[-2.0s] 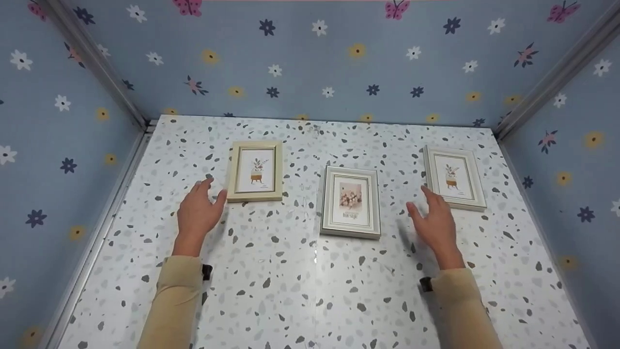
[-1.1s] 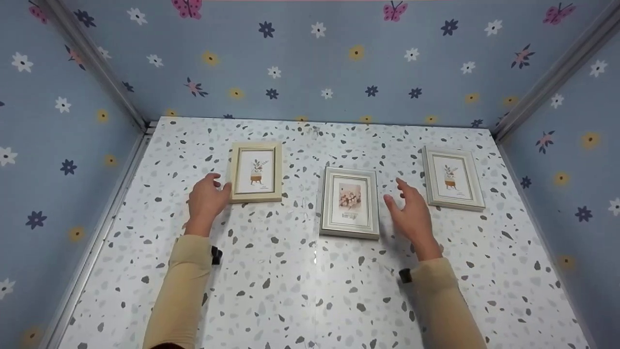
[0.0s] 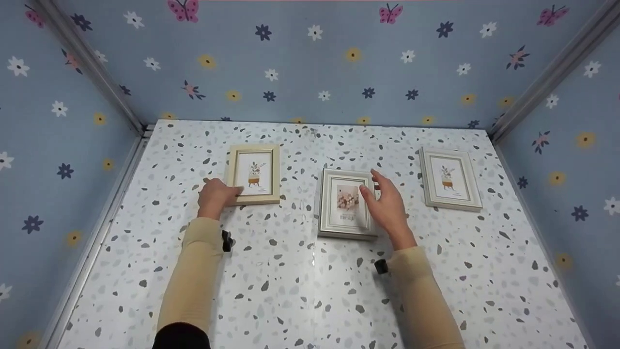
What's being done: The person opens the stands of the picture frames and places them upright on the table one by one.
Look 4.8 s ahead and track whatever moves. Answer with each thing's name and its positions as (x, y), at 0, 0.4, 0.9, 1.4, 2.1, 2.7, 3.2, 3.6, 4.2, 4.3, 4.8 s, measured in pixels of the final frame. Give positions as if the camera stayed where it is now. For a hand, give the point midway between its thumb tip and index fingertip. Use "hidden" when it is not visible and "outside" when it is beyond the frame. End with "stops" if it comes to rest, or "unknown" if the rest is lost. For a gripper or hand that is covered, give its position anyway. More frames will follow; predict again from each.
left hand: (226, 186) (224, 184) (229, 184) (221, 183) (222, 182) (222, 182) (221, 182) (223, 181) (230, 172) (232, 172) (243, 172)
right hand: (359, 173) (359, 174) (358, 175) (356, 175) (344, 180) (337, 182) (337, 181) (337, 182) (335, 181) (334, 181) (324, 183)

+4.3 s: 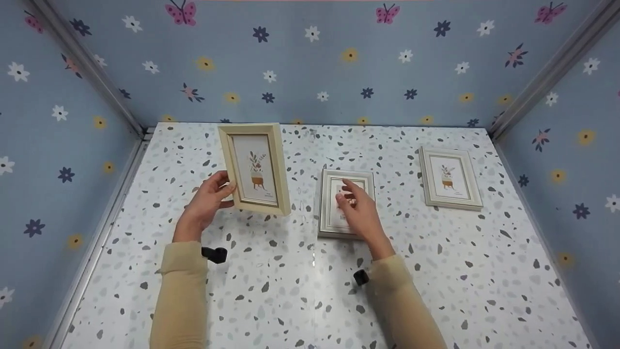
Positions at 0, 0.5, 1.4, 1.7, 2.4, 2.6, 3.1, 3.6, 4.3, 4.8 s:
cream wooden picture frame with plant print: (256, 170) (261, 172) (264, 185) (265, 190) (272, 192) (273, 192) (275, 193) (272, 193) (275, 195) (278, 194)
left hand: (232, 173) (242, 173) (255, 180) (261, 182) (266, 183) (266, 183) (266, 182) (262, 185) (261, 190) (260, 191)
right hand: (333, 181) (324, 184) (289, 188) (280, 191) (273, 198) (273, 199) (273, 199) (278, 197) (293, 194) (294, 193)

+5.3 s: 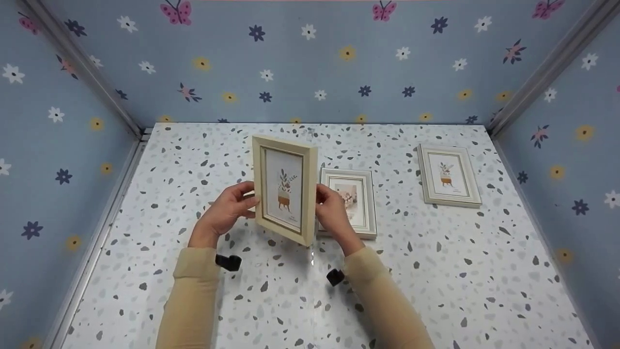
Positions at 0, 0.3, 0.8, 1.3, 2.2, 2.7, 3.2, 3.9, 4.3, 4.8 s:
cream wooden picture frame with plant print: (284, 189) (285, 184) (285, 179) (284, 179) (277, 176) (271, 180) (272, 182) stops
left hand: (258, 189) (256, 187) (255, 185) (252, 186) (245, 183) (240, 186) (242, 187) (240, 191) (237, 189) (232, 185)
right hand: (297, 191) (298, 186) (306, 179) (306, 177) (300, 177) (294, 179) (293, 182) (292, 185) (294, 186) (303, 180)

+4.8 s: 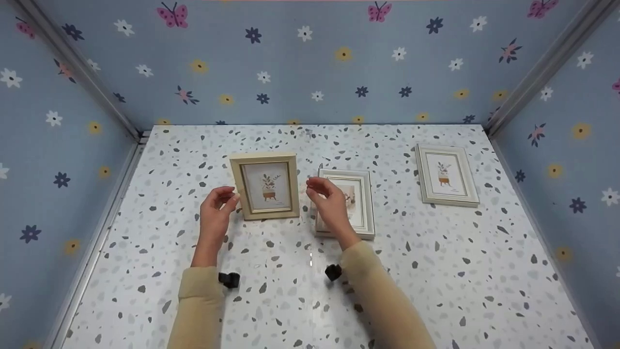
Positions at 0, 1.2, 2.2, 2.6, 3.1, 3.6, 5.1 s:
left hand: (230, 187) (313, 204) (314, 191) (313, 193) (314, 196) stops
right hand: (300, 181) (352, 180) (368, 190) (367, 191) (367, 196) (369, 197) (375, 198)

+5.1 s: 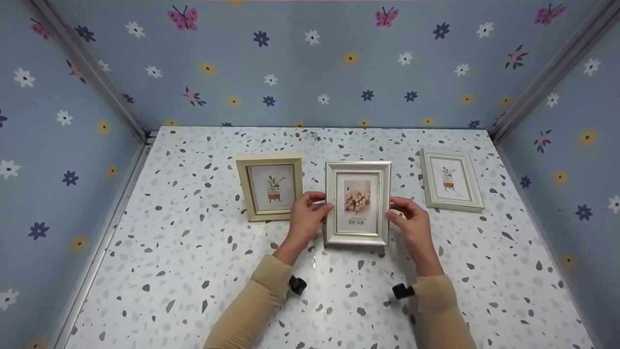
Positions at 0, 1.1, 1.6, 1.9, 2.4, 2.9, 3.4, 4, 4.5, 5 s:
silver picture frame with pink flower photo: (356, 203) (352, 204) (353, 210) (350, 212) (346, 217) (337, 222) (339, 224) stops
right hand: (380, 201) (381, 201) (381, 202) (378, 203) (365, 207) (352, 214) (342, 224) (346, 224) (352, 224) (360, 221)

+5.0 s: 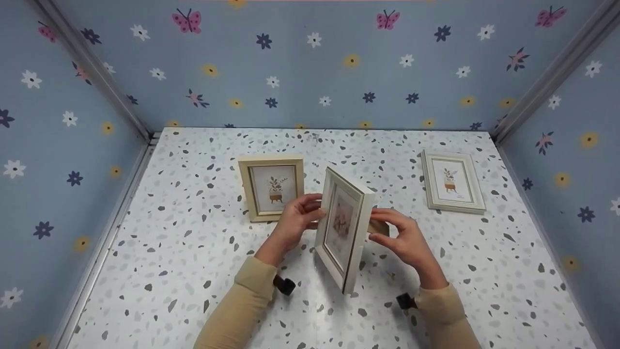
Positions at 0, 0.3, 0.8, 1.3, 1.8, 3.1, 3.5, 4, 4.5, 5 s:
silver picture frame with pink flower photo: (343, 226) (346, 229) (351, 227) (356, 219) (356, 211) (359, 204) (360, 196) stops
left hand: (319, 200) (319, 201) (320, 201) (322, 198) (321, 194) (324, 191) stops
right hand: (361, 222) (363, 222) (369, 217) (376, 210) (376, 201) (378, 196) (380, 189) (380, 188) (380, 193) (380, 195)

